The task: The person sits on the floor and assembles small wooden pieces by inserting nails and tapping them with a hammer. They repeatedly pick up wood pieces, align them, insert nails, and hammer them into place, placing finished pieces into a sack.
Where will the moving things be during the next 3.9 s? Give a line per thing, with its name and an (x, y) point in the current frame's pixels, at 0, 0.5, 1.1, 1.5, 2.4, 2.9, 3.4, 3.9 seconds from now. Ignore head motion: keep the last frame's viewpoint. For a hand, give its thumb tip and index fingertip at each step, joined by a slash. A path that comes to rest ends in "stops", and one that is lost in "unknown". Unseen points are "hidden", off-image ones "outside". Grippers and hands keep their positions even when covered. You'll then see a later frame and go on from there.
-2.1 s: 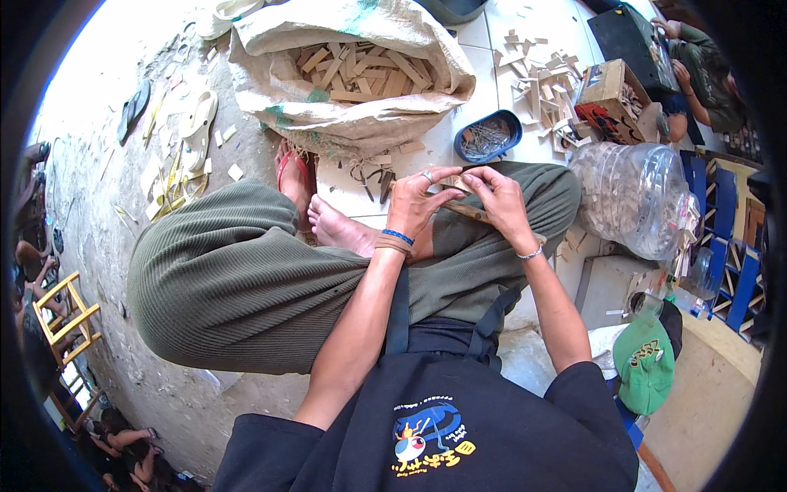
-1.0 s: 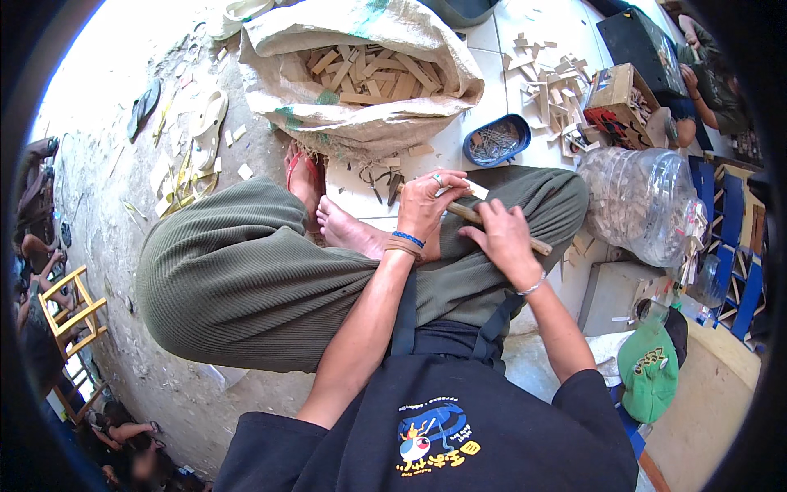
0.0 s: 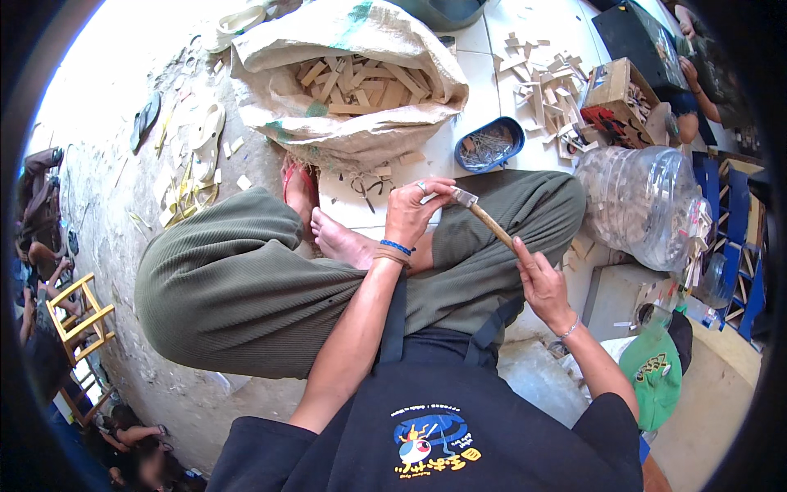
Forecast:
wooden-handled hammer: (498, 231) (506, 232) (503, 231) (500, 231) (507, 221) (497, 216) (519, 217) (504, 211)
small flat wooden strip: (455, 193) (454, 191) (452, 189) (451, 190) (463, 191) (453, 173) (460, 173) (460, 173)
left hand: (452, 199)/(452, 191) (454, 199)/(453, 192) (453, 198)/(451, 189) (454, 199)/(452, 190) (454, 197)/(452, 183) (448, 182)/(434, 161) stops

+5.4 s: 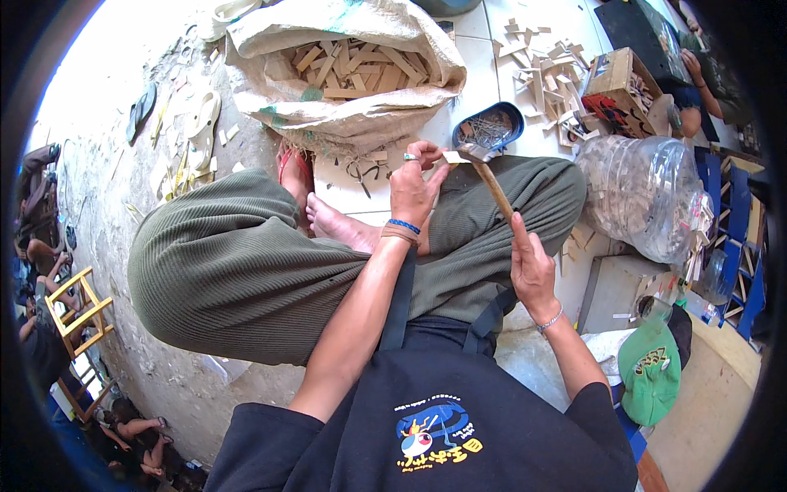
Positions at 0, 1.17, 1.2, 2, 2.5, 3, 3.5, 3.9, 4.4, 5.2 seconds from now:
wooden-handled hammer: (500, 200) (532, 240) (530, 239) (482, 235) stops
small flat wooden strip: (453, 157) (443, 178) (443, 178) (452, 174) (416, 174) (403, 162) (403, 145) (422, 158) (421, 148) (431, 158)
small flat wooden strip: hidden (433, 136) (436, 138) (447, 155) (445, 167) (454, 194) (453, 173) (455, 160) (455, 155) (449, 156)
left hand: (448, 166)/(430, 148) (424, 151)/(433, 144) (426, 154)/(434, 147) (452, 175)/(449, 165) (420, 175)/(416, 165) (414, 169)/(410, 154) (407, 148)/(403, 133) (422, 165)/(428, 145) (424, 154)/(420, 137) (436, 165)/(434, 148)
right hand: (513, 243)/(512, 213) (544, 239)/(556, 228) (539, 236)/(551, 224) (467, 172)/(473, 168) (444, 171)/(446, 164) (456, 194)/(456, 186) (458, 165)/(456, 163) (450, 163)/(456, 146) (449, 160)/(447, 156) (450, 155)/(452, 145)

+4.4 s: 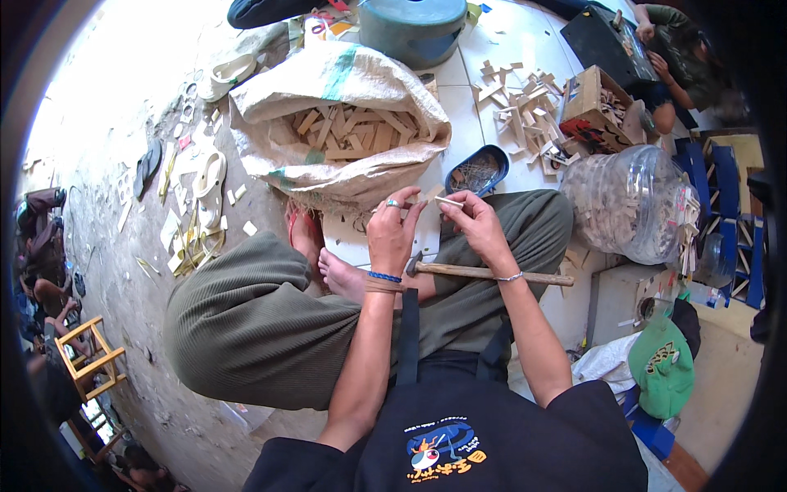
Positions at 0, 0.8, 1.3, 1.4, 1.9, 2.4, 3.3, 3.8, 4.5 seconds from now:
left hand: (421, 205)/(416, 189) (433, 213)/(430, 197) (436, 213)/(433, 198) stops
right hand: (445, 207)/(442, 203) (445, 202)/(446, 192) (447, 200)/(447, 188) (448, 200)/(447, 188) (448, 197)/(449, 188) (447, 197)/(451, 189) (447, 197)/(451, 189) (469, 181)/(468, 179) (491, 171)/(489, 167)

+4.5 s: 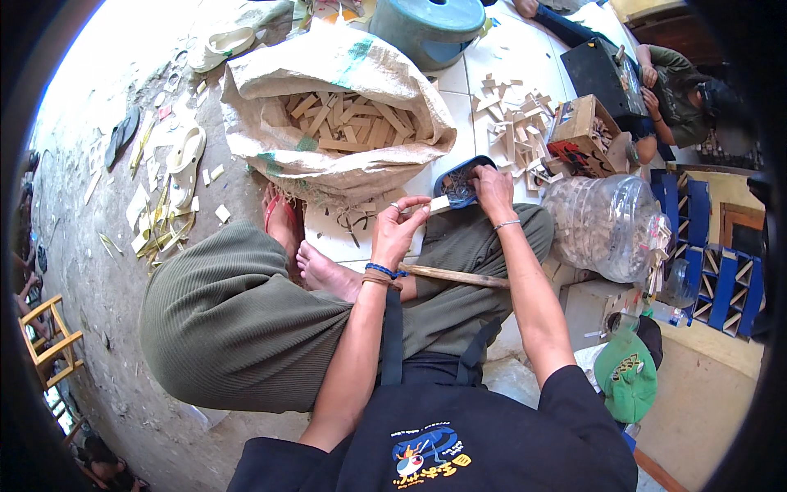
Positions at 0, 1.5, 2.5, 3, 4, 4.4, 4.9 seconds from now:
right hand: (475, 179)/(474, 175) (455, 200)/(447, 193) (439, 206)/(439, 201) (440, 206)/(440, 200) (438, 215)/(433, 202) (447, 202)/(447, 189) (452, 198)/(448, 193)

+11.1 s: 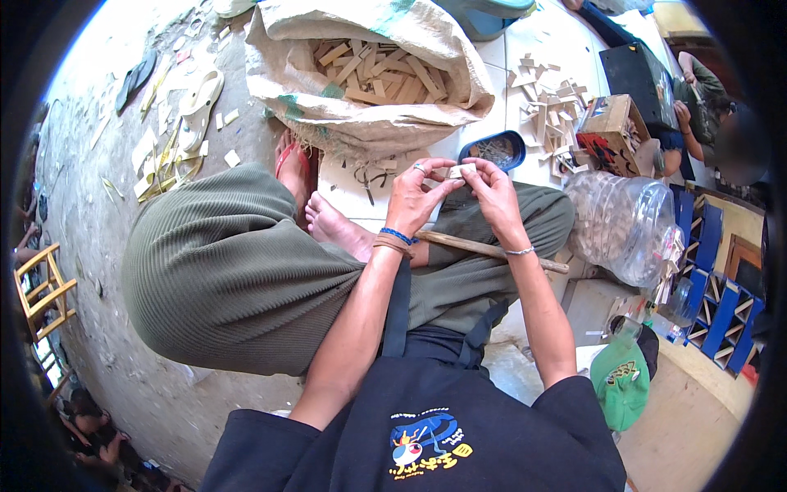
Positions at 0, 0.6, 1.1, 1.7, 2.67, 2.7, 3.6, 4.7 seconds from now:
wooden-handled hammer: (477, 247) (477, 247) (489, 254) (494, 212) stops
right hand: (465, 169)/(462, 161) (472, 168)/(470, 165) (469, 259)/(480, 247) (488, 229)/(499, 192) stops

